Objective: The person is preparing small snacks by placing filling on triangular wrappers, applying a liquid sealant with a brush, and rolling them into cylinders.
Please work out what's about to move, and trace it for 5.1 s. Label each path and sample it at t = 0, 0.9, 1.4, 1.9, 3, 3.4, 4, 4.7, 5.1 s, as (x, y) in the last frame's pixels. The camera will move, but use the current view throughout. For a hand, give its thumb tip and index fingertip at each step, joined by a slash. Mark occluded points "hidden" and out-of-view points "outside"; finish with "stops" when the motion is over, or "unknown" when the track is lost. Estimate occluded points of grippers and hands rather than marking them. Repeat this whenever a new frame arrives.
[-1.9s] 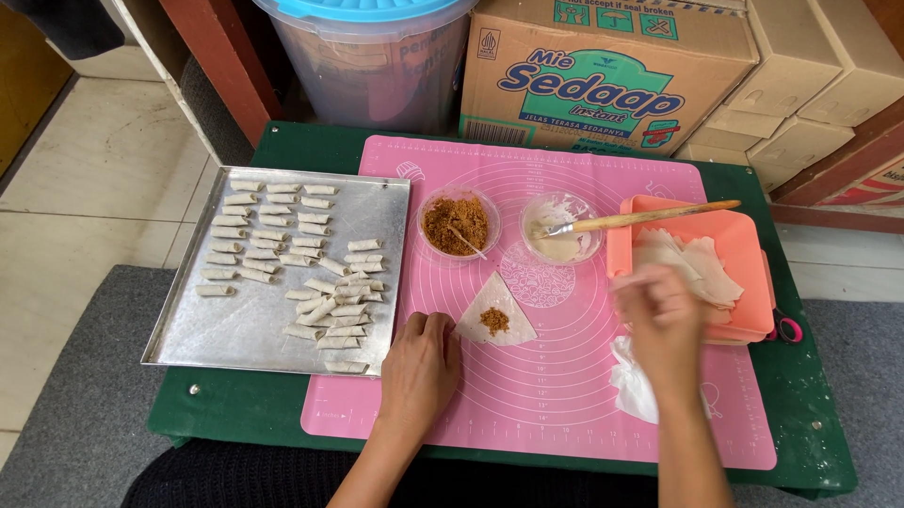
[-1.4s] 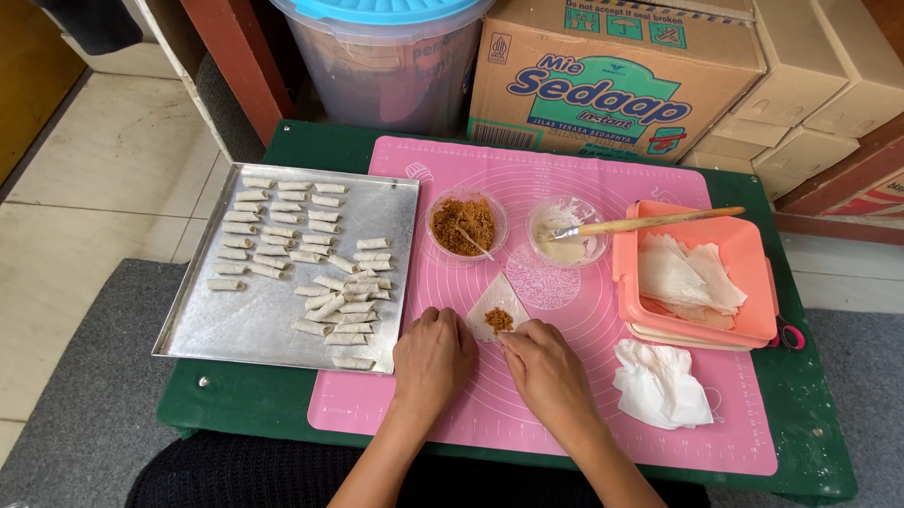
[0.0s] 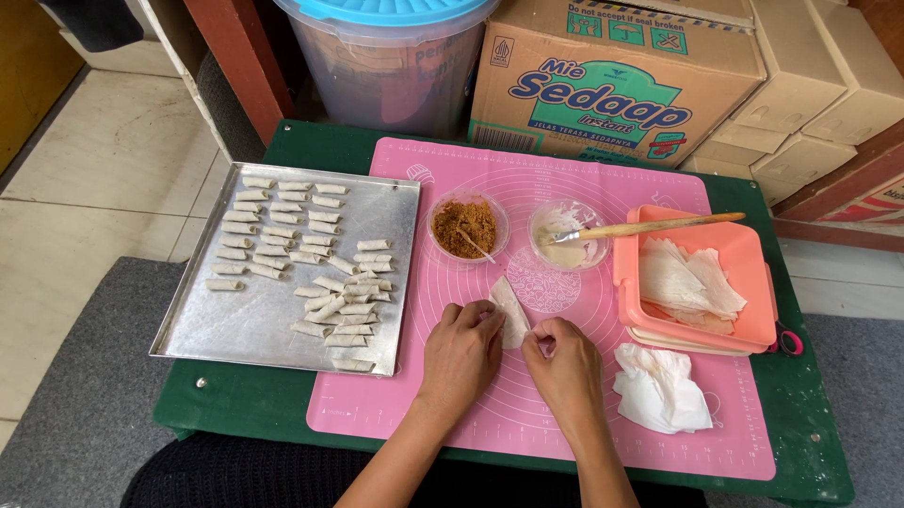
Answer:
triangular pastry wrapper: (507, 313) (503, 309) (502, 306) (502, 306) (502, 302) stops
left hand: (497, 326)/(497, 319) (491, 337)/(503, 326) (493, 348)/(499, 336) (491, 348)/(493, 337) (491, 325)/(487, 323) (491, 330)/(489, 326) (491, 325)/(489, 325) (494, 318)/(493, 319) (490, 314)/(491, 314)
right hand: (533, 341)/(533, 343) (519, 339)/(520, 328) (517, 340)/(504, 338) (514, 346)/(507, 344) (511, 328)/(508, 323) (512, 323)/(509, 322) (510, 325)/(508, 327) (511, 322)/(515, 328) (508, 324)/(504, 321)

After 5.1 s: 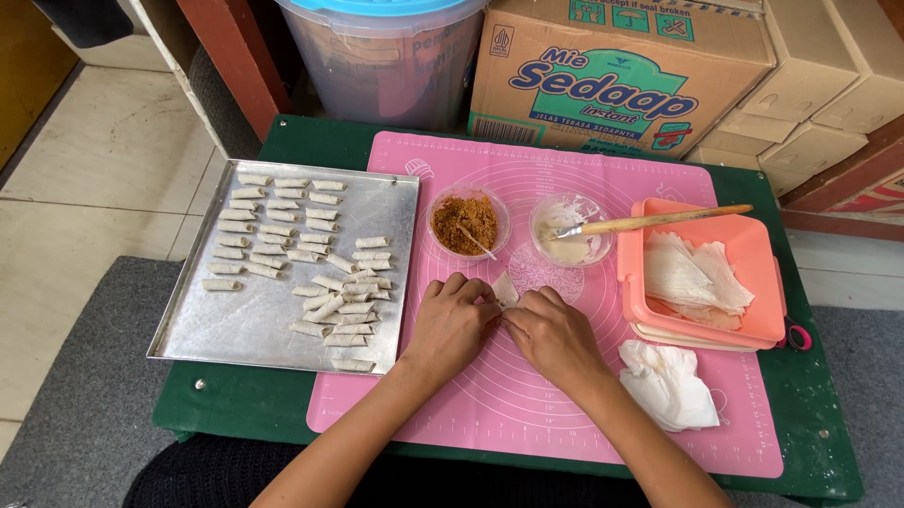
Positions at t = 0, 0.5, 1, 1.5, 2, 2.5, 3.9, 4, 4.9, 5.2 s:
left hand: (491, 314)/(492, 314) (492, 314)/(493, 313) (491, 312)/(493, 306) (493, 304)/(493, 302) (493, 297)/(491, 298) (495, 302)/(494, 304) (492, 297)/(491, 298) stops
right hand: (509, 325)/(505, 321) (517, 317)/(518, 319) (515, 310)/(517, 314) (509, 309)/(517, 316) (508, 305)/(515, 306) (516, 305)/(519, 309) (508, 308)/(512, 310) (511, 307)/(515, 309) (517, 296)/(515, 306) (512, 303)/(514, 306)

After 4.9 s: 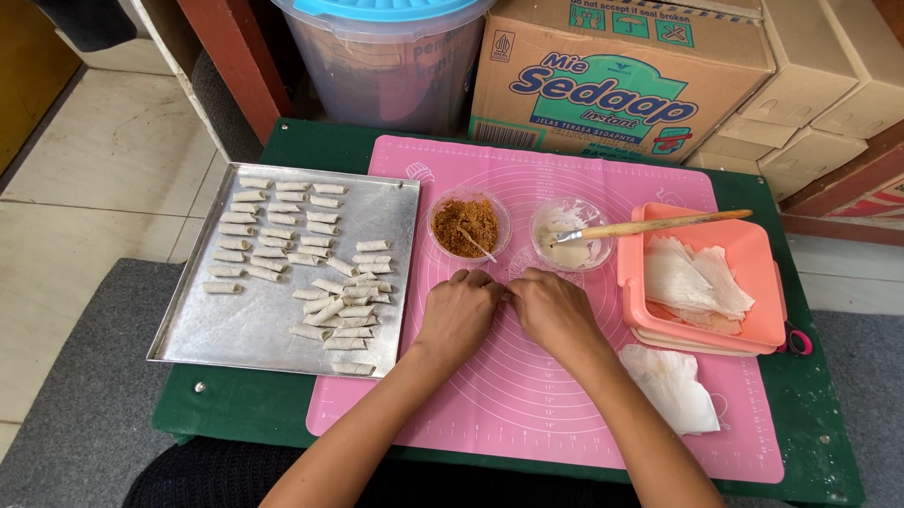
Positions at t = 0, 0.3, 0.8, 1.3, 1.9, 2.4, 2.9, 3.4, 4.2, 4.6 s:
triangular pastry wrapper: (506, 294) (506, 293) (424, 324) (389, 334) (346, 347) stops
triangular pastry wrapper: hidden hidden hidden hidden (714, 269) (698, 279) (515, 321) (496, 319) (485, 322) (485, 322)
left hand: (489, 298)/(495, 300) (489, 299)/(495, 297) (404, 331)/(409, 316) (429, 309)/(447, 278) (671, 283)/(672, 289) (664, 287)/(662, 287) (504, 331)/(485, 284) (481, 345)/(475, 350) (440, 260)/(428, 236) (444, 253)/(433, 232)
right hand: (518, 299)/(515, 309) (513, 306)/(514, 308) (427, 338)/(431, 326) (459, 309)/(455, 282) (703, 288)/(702, 281) (683, 274)/(674, 268) (557, 310)/(553, 306) (516, 312)/(509, 295) (492, 247)/(494, 247) (487, 248)/(491, 254)

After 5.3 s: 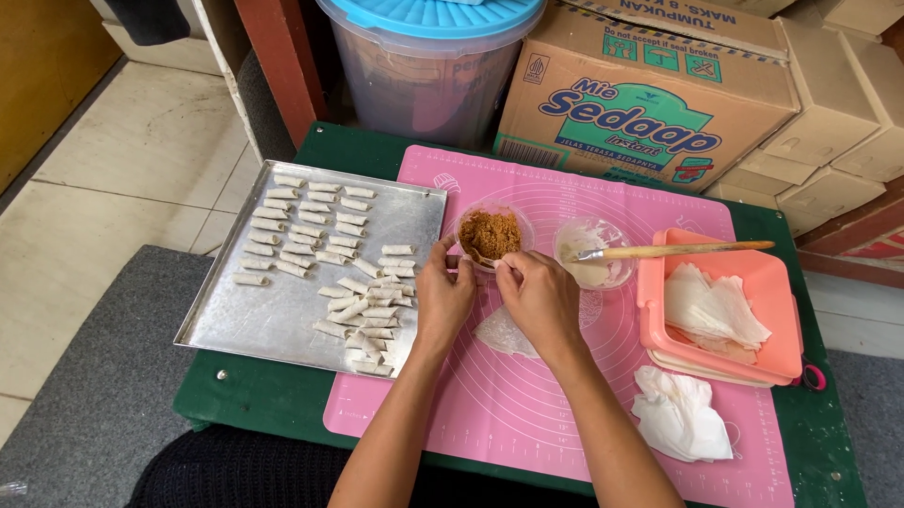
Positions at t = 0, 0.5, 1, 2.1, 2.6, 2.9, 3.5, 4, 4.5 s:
small clear plastic spoon: (489, 261) (505, 249) (507, 254) (505, 253) (490, 262) (501, 252) (500, 263) (518, 254) (547, 325)
left hand: (468, 260)/(460, 237) (469, 261)/(460, 237) (470, 263)/(462, 238) (466, 263)/(459, 239) (463, 262)/(457, 237) (464, 264)/(457, 240) (464, 262)/(456, 239) (466, 271)/(450, 241) (497, 351)/(500, 347)
right hand: (499, 266)/(504, 278) (528, 260)/(522, 265) (524, 261)/(521, 265) (526, 262)/(517, 265) (503, 271)/(500, 276) (520, 263)/(513, 265) (516, 270)/(510, 274) (546, 261)/(540, 267) (575, 334)/(568, 336)

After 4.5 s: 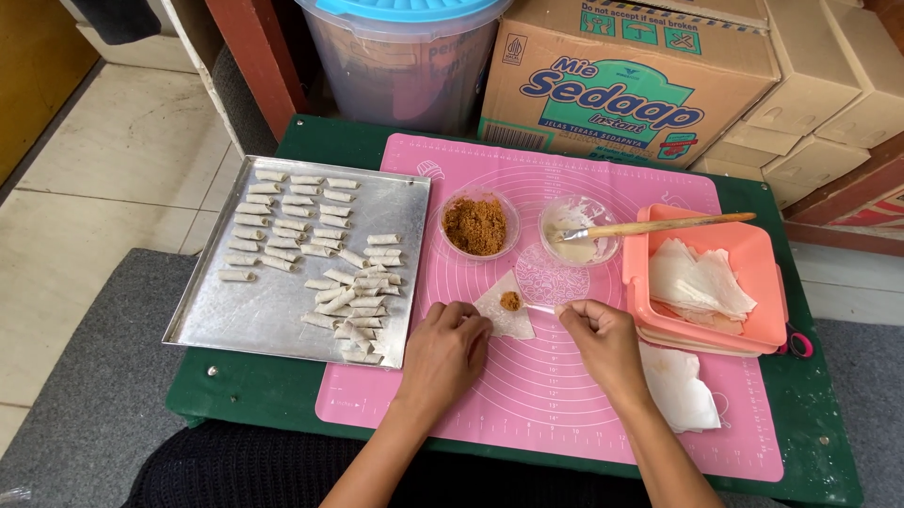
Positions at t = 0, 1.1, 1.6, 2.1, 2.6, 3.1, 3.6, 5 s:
small clear plastic spoon: (533, 306) (524, 323) (505, 238) (488, 241) stops
wooden-handled brush: (655, 226) (655, 226) (655, 226) (655, 226) (654, 220) (684, 213) (676, 251) (618, 274)
left hand: (484, 334)/(487, 330) (487, 340)/(490, 334) (480, 341)/(490, 332) (493, 327)/(502, 312) (541, 277)/(552, 251) (536, 274)/(553, 251) (491, 310)/(498, 293) (473, 326)/(474, 315)
right hand: (560, 313)/(553, 316) (547, 331)/(551, 329) (522, 251)/(524, 266) (558, 238)/(567, 239) (690, 215)/(696, 207) (726, 198)/(738, 210) (734, 243)/(746, 251) (659, 266)/(670, 271)

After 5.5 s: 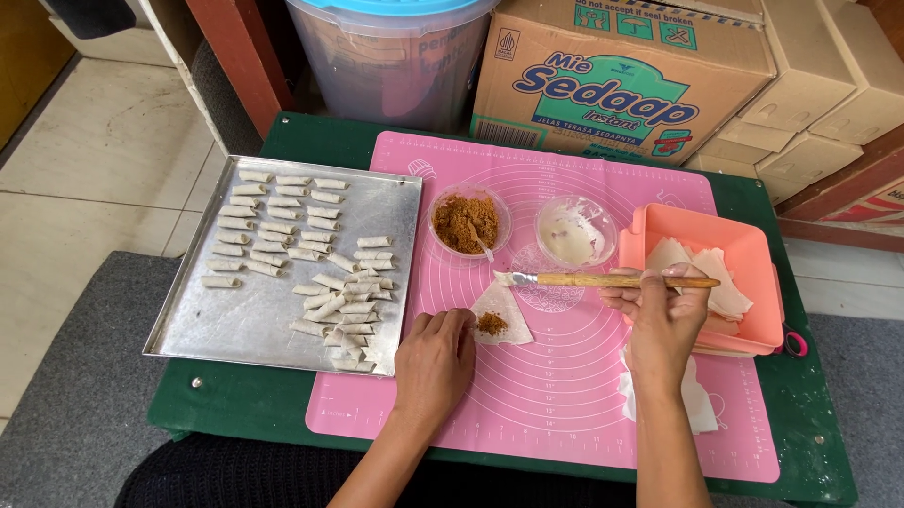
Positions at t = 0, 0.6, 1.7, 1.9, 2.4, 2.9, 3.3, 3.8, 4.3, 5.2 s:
wooden-handled brush: (610, 279) (608, 277) (658, 225) stops
left hand: (467, 330)/(468, 319) (467, 330)/(468, 319) (469, 329)/(469, 320) (460, 329)/(463, 311) (458, 329)/(448, 330) (476, 331)/(469, 333) (472, 332)/(465, 340) (474, 334)/(470, 329) (474, 328)/(490, 298) (491, 339)/(500, 332)
right hand: (649, 268)/(660, 273) (647, 265)/(654, 269) (709, 217)/(725, 199) (728, 227)/(753, 218) (514, 359)/(506, 342) (509, 357)/(500, 344) (510, 357)/(502, 344) (508, 359)/(498, 348) (506, 360)/(500, 348) (526, 339)/(530, 341)

